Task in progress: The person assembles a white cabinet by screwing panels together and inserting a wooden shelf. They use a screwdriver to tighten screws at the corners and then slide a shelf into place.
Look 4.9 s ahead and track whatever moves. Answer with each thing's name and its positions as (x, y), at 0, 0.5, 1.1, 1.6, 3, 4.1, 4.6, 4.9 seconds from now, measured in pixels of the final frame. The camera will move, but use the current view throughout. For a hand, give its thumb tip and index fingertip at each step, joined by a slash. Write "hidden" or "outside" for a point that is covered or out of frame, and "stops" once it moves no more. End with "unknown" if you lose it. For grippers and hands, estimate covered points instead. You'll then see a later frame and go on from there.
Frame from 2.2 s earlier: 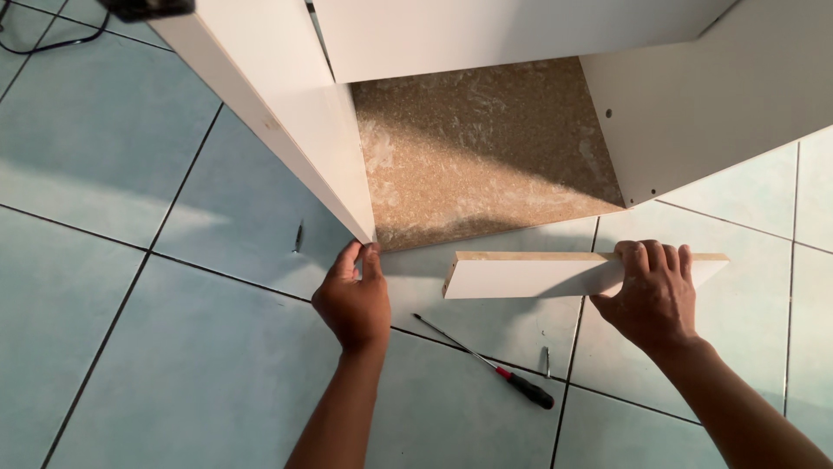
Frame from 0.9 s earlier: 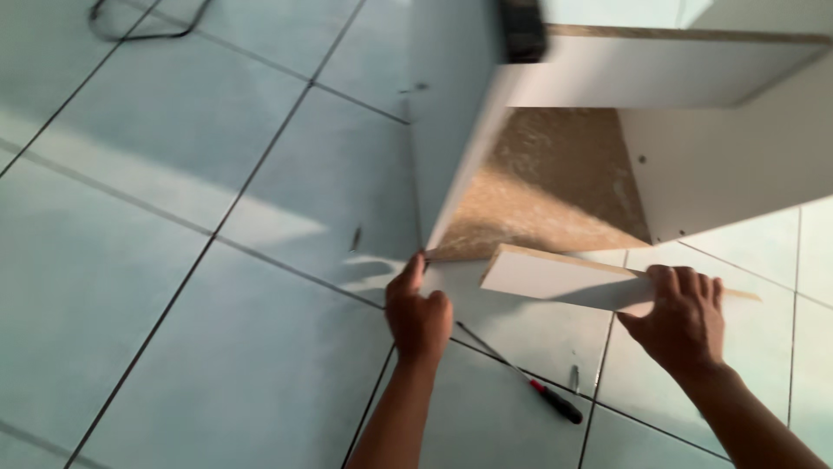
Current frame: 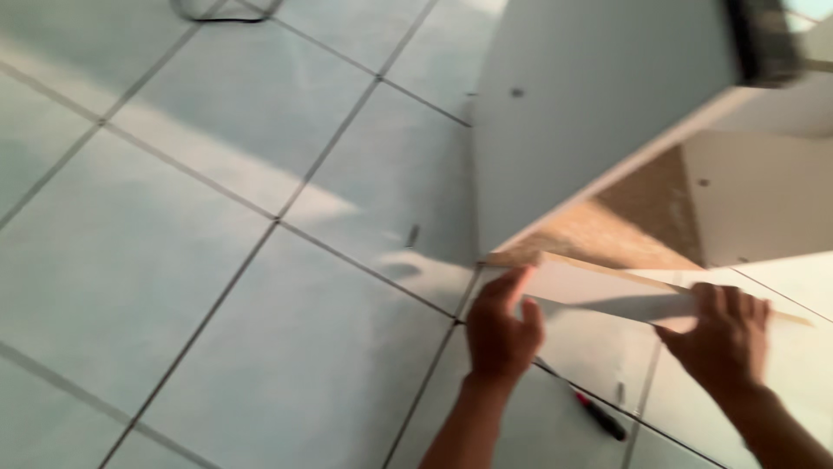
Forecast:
narrow white chipboard panel: (657, 300) (623, 280) (622, 301) (620, 264) (625, 293) (650, 279) (648, 284) (656, 283)
left hand: (524, 299)/(526, 267) (484, 302)/(463, 268) (482, 291)/(480, 289) (497, 282)/(481, 270) (513, 320)/(518, 264) (520, 276)/(509, 269) (503, 278)/(480, 266) (495, 281)/(484, 248)
right hand: (657, 328)/(696, 289) (664, 291)/(644, 249) (655, 306)/(627, 281) (652, 267)/(625, 259) (668, 290)/(631, 278) (684, 301)/(682, 287) (692, 298)/(681, 273) (696, 298)/(685, 272)

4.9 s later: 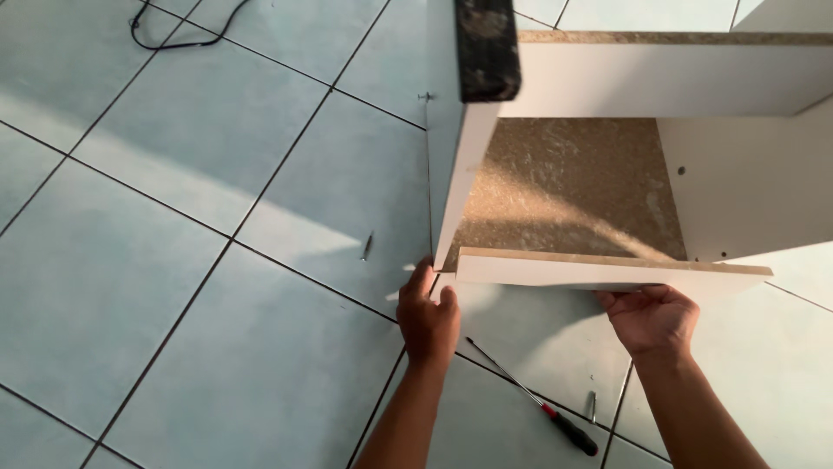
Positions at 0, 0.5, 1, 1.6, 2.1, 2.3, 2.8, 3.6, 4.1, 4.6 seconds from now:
narrow white chipboard panel: (609, 272) (605, 271) (600, 274) (585, 286) (559, 344) (564, 342) (598, 279) (594, 263) (589, 260) (587, 256)
left hand: (445, 288)/(432, 255) (461, 294)/(444, 281) (485, 291)/(452, 273) (418, 295)/(409, 290) (403, 292)/(415, 298) (402, 293)/(416, 296) (447, 279)/(426, 276) (447, 292)/(434, 252) (442, 300)/(433, 256) (448, 304)/(434, 257)
right hand: (648, 284)/(636, 259) (648, 282)/(649, 282) (650, 282)/(657, 291) (632, 298)/(618, 282) (575, 333)/(586, 334) (578, 331)/(589, 335) (663, 274)/(637, 267) (660, 228)/(615, 243) (651, 226)/(608, 239) (624, 230)/(601, 235)

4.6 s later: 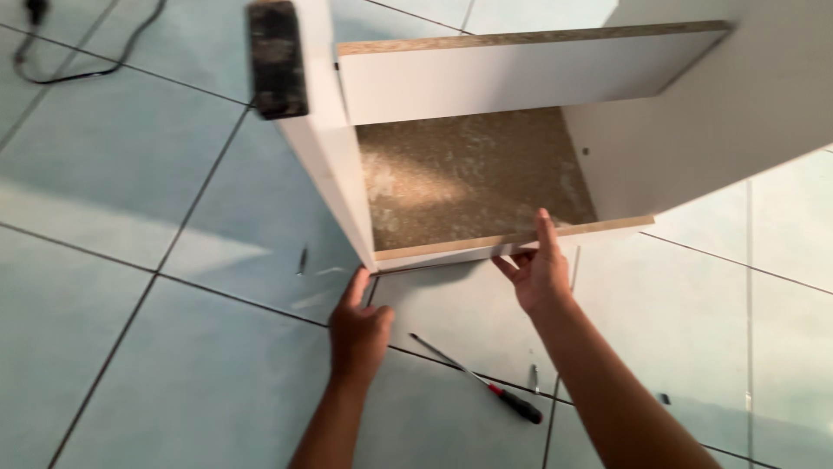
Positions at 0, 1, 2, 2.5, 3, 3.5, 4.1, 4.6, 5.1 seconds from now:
narrow white chipboard panel: (514, 244) (604, 194) (520, 243) (508, 239) (566, 167) (542, 226) (510, 234) (492, 237) (494, 244)
left hand: (382, 310)/(365, 265) (385, 312)/(359, 266) (384, 305)/(370, 276) (400, 305)/(384, 265) (376, 310)/(365, 283) (387, 296)/(371, 269) (383, 299)/(370, 266) (383, 305)/(362, 268) (379, 310)/(361, 287)
right hand: (543, 214)/(526, 221) (512, 203)/(580, 181) (468, 253)/(458, 226) (470, 249)/(497, 211) (486, 218)/(569, 170) (566, 188)/(561, 190) (553, 201)/(520, 209) (536, 204)/(498, 220) (531, 213)/(504, 230)

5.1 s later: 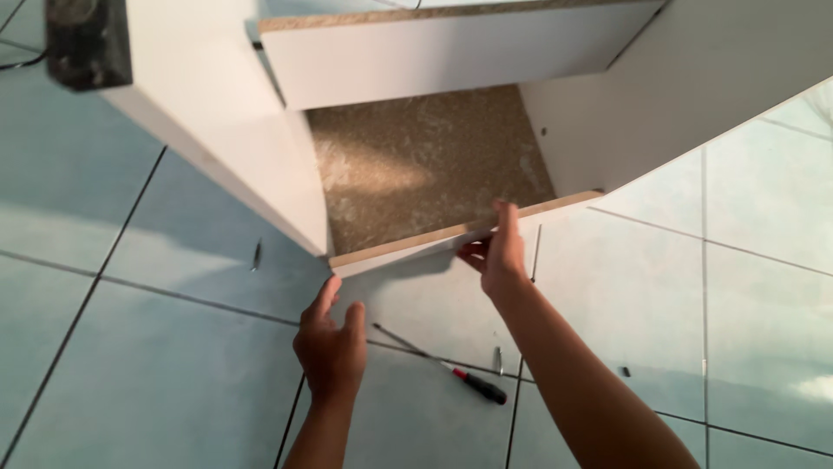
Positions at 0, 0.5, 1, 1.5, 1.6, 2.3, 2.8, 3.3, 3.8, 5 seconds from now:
narrow white chipboard panel: (466, 234) (533, 256) (635, 281) (682, 308) (681, 305) (669, 291) (661, 290) (618, 295) (488, 285) (495, 299)
black dowel peg: hidden hidden hidden (521, 280) (522, 280) (579, 274) (580, 281) (523, 261) (483, 276) hidden
left hand: (350, 308)/(331, 285) (343, 312)/(342, 300) (561, 359)/(567, 352) (523, 300)/(519, 279) (518, 287)/(517, 271) (577, 277)/(568, 267) (578, 283)/(574, 274) (527, 270)/(512, 251) (486, 281)/(484, 260) (515, 304)/(514, 275)
right hand: (501, 202)/(476, 221) (573, 230)/(533, 242) (686, 257)/(630, 268) (734, 289)/(680, 292) (731, 286)/(676, 289) (728, 268)/(675, 279) (717, 266)/(660, 276) (641, 274)/(597, 287) (518, 260)/(494, 294) (563, 278)/(559, 279)

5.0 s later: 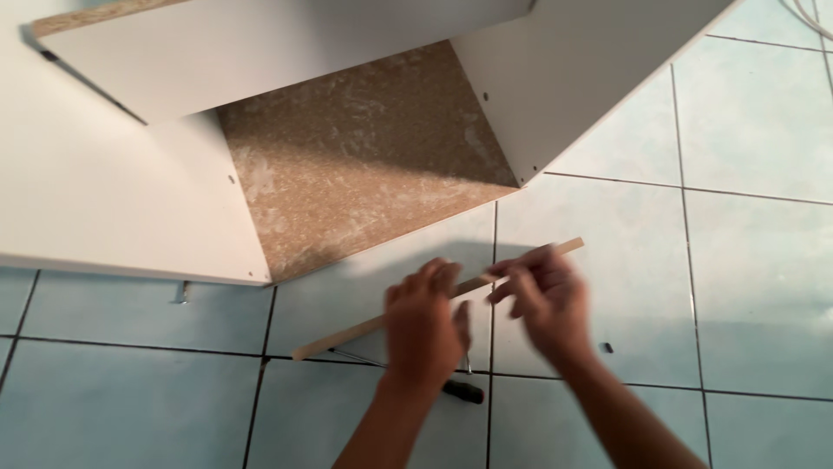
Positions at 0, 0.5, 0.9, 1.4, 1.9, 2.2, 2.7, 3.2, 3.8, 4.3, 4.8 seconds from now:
narrow white chipboard panel: (440, 300) (416, 266) (418, 265) (414, 267) (398, 270) (396, 274) (394, 275) (388, 281) (361, 310) (360, 320) (358, 316)
black dowel peg: hidden (599, 232) (594, 206) (597, 210) (567, 230) (560, 232) (554, 239) (549, 233) (515, 255) (516, 250) (518, 244)
left hand: (462, 302)/(457, 271) (457, 260)/(443, 264) (442, 268)/(436, 252) (441, 272)/(440, 257) (423, 273)/(433, 257) (421, 277)/(432, 258) (428, 276)/(437, 265) (431, 275)/(422, 272) (413, 300)/(404, 302) (420, 304)/(409, 305) (419, 300)/(410, 296)
right hand: (513, 266)/(511, 267) (600, 234)/(608, 225) (618, 201)/(616, 207) (619, 205)/(611, 202) (575, 237)/(567, 231) (571, 233)/(567, 229) (562, 238)/(564, 237) (556, 234)/(547, 230) (521, 256)/(515, 255) (514, 260)/(507, 256) (517, 251)/(513, 254)

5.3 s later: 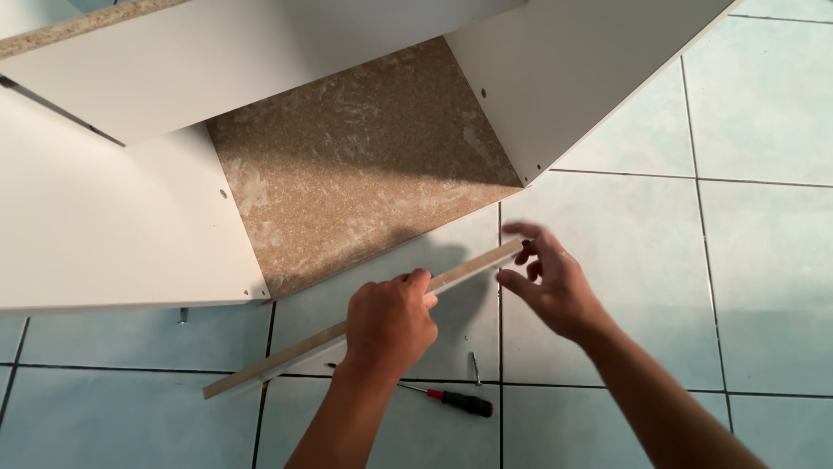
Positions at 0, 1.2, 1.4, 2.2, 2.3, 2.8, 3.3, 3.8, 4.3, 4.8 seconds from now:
narrow white chipboard panel: (371, 319) (437, 221) (431, 221) (395, 243) (400, 238) (399, 234) (392, 233) (404, 234) (416, 235) (412, 237)
black dowel peg: (527, 244) hidden hidden hidden hidden (570, 171) (573, 172) (575, 173) (583, 192) (577, 186)
left hand: (427, 298)/(419, 299) (234, 332)/(226, 297) (231, 333)/(225, 297) (425, 232)/(430, 211) (430, 234)/(429, 229) (429, 225)/(422, 231) (430, 226)/(420, 231) (434, 225)/(424, 226) (435, 232)/(426, 233) (431, 231)/(430, 231)
right hand: (500, 276)/(512, 226) (488, 210)/(488, 192) (479, 212)/(477, 194) (465, 219)/(461, 203) (475, 220)/(473, 196) (535, 202)/(576, 172) (524, 193)/(559, 171) (586, 116)/(585, 124) (590, 190)/(579, 180) (578, 190)/(573, 188)

